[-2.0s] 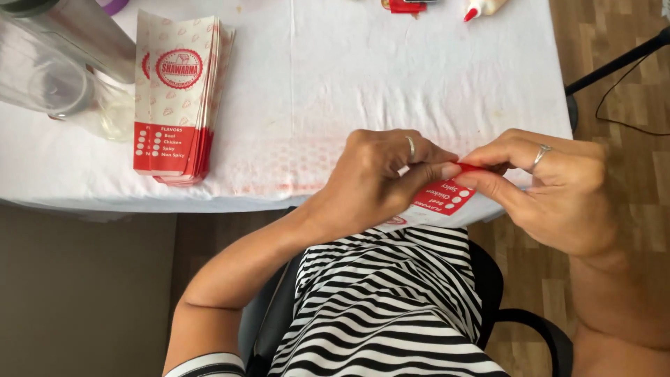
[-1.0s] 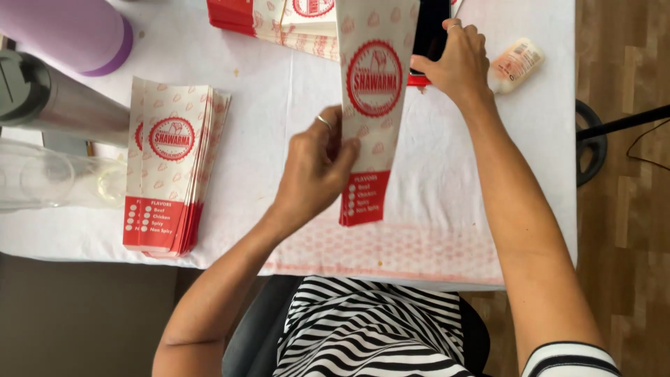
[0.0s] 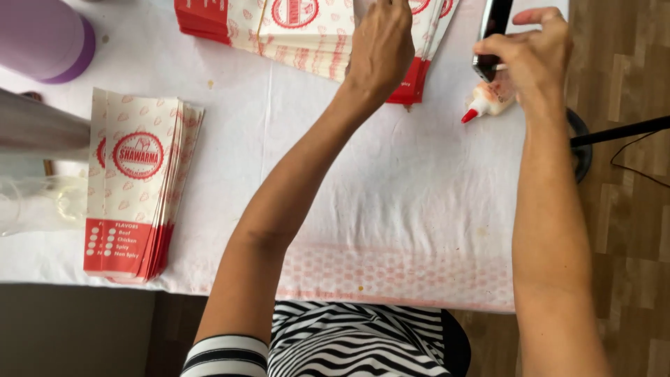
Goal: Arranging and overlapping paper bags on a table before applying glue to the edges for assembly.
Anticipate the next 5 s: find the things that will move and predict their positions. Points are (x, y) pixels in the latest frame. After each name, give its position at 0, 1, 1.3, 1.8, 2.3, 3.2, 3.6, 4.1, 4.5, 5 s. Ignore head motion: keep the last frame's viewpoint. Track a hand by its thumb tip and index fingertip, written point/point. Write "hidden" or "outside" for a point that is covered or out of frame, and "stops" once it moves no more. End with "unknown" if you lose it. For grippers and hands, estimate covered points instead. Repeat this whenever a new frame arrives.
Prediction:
red and white shawarma paper bag: (421, 47) (379, 95) (379, 95) hidden hidden hidden hidden hidden hidden hidden
black smartphone: (492, 37) (388, 101) (388, 101) hidden hidden hidden hidden hidden hidden hidden
stack of shawarma paper bags: (136, 183) (145, 181) (149, 191) (154, 202) stops
red and white shawarma paper bag: hidden hidden hidden (303, 215) (374, 228) (388, 248) (388, 247) (443, 245) (530, 258) (533, 269)
red and white shawarma paper bag: hidden hidden hidden (265, 206) (277, 219) (287, 225) (287, 225) (290, 218) (434, 233) (444, 244)
left hand: (376, 26)/(397, 16) (160, 236)/(130, 211) (155, 251)/(149, 212) (307, 259)/(281, 231) (276, 262)/(291, 238) (379, 310)/(375, 305) (371, 299)/(375, 298) (305, 274)/(312, 248) (430, 288)/(442, 269) (426, 317)/(427, 306)
right hand: (478, 45)/(515, 23) (418, 164)/(424, 144) (427, 197)/(434, 179) (312, 272)/(304, 252) (377, 278)/(375, 255) (386, 309)/(392, 312) (396, 305)/(396, 306) (434, 305)/(434, 290) (527, 309)/(523, 295) (433, 317)/(440, 308)

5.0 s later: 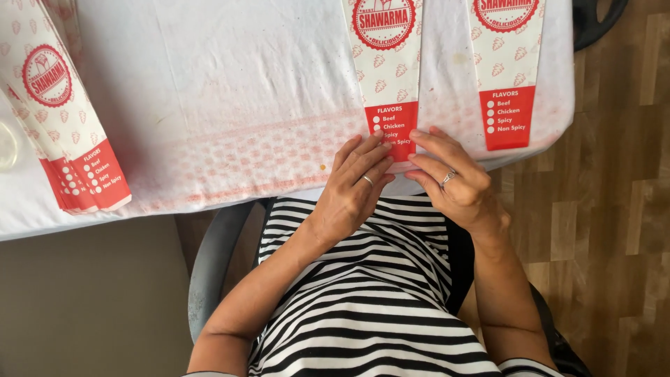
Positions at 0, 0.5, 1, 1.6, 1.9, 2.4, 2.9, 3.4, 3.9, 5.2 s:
stack of shawarma paper bags: (58, 110) (58, 110) (58, 110) (58, 110) (58, 110) (58, 110) (73, 128) (87, 124) stops
red and white shawarma paper bag: (508, 52) (508, 52) (508, 52) (537, 54) (543, 53) (495, 53) stops
red and white shawarma paper bag: (387, 65) (390, 71) (392, 71) (465, 55) (475, 54) (441, 58) stops
red and white shawarma paper bag: hidden hidden hidden hidden hidden hidden (191, 95) (276, 84) (283, 85) (333, 80)
left hand: (396, 175)/(394, 161) (395, 164)/(390, 162) (383, 161)/(393, 153) (446, 151)/(461, 125) (453, 143)/(471, 121) (189, 99)/(185, 90) (202, 119)/(154, 95) (261, 118)/(234, 85) (273, 122)/(234, 85) (346, 175)/(341, 170)
right hand: (400, 169)/(406, 157) (403, 160)/(411, 162) (415, 156)/(415, 151) (514, 139)/(526, 119) (521, 138)/(529, 122) (527, 148)/(541, 131) (401, 145)/(402, 129) (312, 189)/(303, 155) (301, 190)/(302, 159) (349, 171)/(360, 171)

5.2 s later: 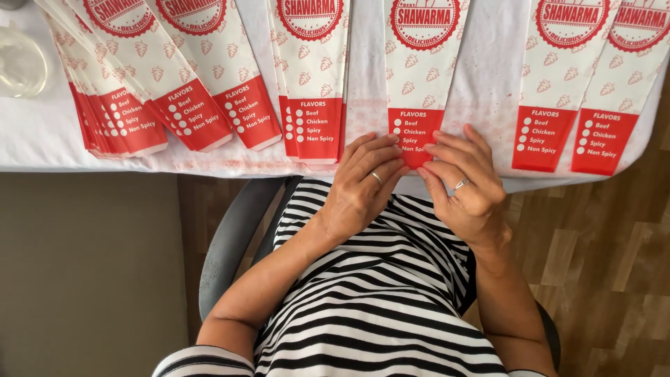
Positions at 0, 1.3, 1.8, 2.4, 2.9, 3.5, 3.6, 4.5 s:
red and white shawarma paper bag: (620, 71) (624, 97) (619, 83) stops
red and white shawarma paper bag: (557, 65) (569, 80) (562, 76) stops
red and white shawarma paper bag: (420, 65) (505, 66) (504, 72) stops
red and white shawarma paper bag: (314, 61) (314, 61) (314, 61) (311, 60) (394, 68) (401, 74) (401, 76) (440, 69)
left hand: (411, 168)/(405, 163) (471, 159)/(495, 135) (444, 154)/(459, 136) (307, 150)/(312, 115) (361, 170)/(369, 154) (389, 170)/(386, 164) (390, 166)/(386, 161) (424, 162)/(438, 142)
right hand: (414, 166)/(425, 167) (552, 161)/(558, 146) (552, 166)/(561, 147) (317, 184)/(320, 141) (387, 178)/(395, 150) (399, 167)/(407, 166) (399, 163)/(411, 165) (484, 162)/(494, 141)

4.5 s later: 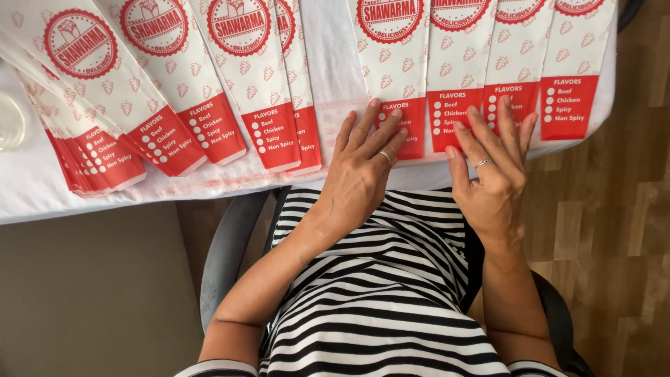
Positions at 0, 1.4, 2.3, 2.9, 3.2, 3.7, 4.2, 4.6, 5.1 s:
red and white shawarma paper bag: (299, 71) (299, 71) (299, 71) (301, 76) (329, 71) (331, 76) (332, 77) (334, 71) (348, 69)
red and white shawarma paper bag: (254, 71) (254, 71) (254, 71) (201, 83) (200, 89) stops
left hand: (394, 153)/(405, 131) (393, 152)/(413, 132) (346, 141)/(369, 116) (248, 135)/(234, 100) (311, 169)/(314, 149) (333, 174)/(330, 165) (330, 162)/(332, 158) (328, 162)/(343, 140) (347, 160)/(362, 139)
right hand: (450, 143)/(455, 121) (452, 146)/(458, 129) (479, 144)/(488, 121) (314, 184)/(303, 144) (335, 170)/(329, 138) (344, 173)/(348, 162) (352, 158)/(356, 157) (400, 145)/(393, 132) (398, 149)/(401, 126)

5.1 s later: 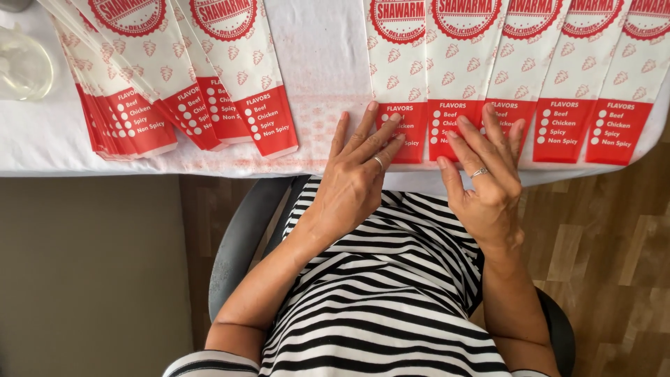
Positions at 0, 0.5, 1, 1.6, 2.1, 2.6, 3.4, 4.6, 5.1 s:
red and white shawarma paper bag: (246, 61) (240, 60) (299, 60) (338, 60) (332, 63) (335, 71) (332, 73) (327, 71) (327, 71)
red and white shawarma paper bag: hidden hidden (220, 55) (220, 55) (220, 55) (220, 55) (220, 55) (281, 71) (279, 78)
left hand: (385, 156)/(405, 137) (275, 134)/(284, 90) (320, 133)/(331, 92) (364, 133)/(367, 96) (355, 168)/(347, 140) (345, 167)/(342, 153) (319, 152)/(338, 143) (296, 169)/(292, 146) (286, 168)/(285, 158)
right hand: (441, 152)/(449, 129) (494, 152)/(495, 131) (503, 152)/(503, 132) (394, 152)/(394, 132) (353, 160)/(350, 134) (352, 168)/(357, 155) (360, 157)/(358, 151) (350, 159)/(333, 142) (299, 168)/(303, 160)

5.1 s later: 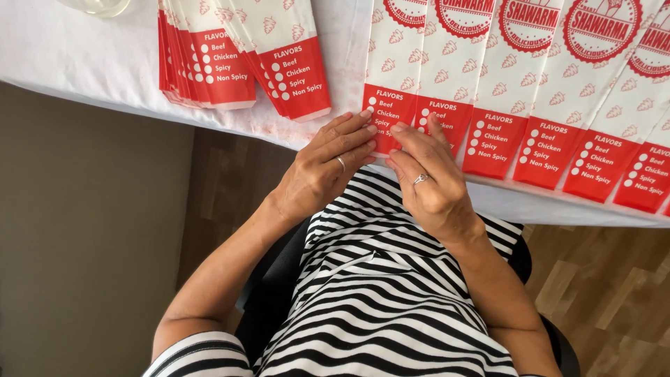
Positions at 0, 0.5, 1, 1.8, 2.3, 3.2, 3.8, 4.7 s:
stack of shawarma paper bags: (222, 42) (222, 42) (222, 42) (226, 33) (200, 14) (186, 29) stops
left hand: (374, 155)/(376, 145) (372, 152)/(372, 148) (373, 141)/(367, 138) (303, 63)/(228, 50) (213, 53)/(200, 15) (349, 109)/(353, 70) (326, 138)/(326, 119) (322, 131)/(320, 126)
right hand: (386, 158)/(391, 151) (388, 156)/(392, 156) (388, 146)/(397, 150) (396, 153)/(392, 151) (398, 152)/(392, 149) (401, 149)/(384, 138) (383, 145)/(367, 132) (336, 135)/(345, 136)

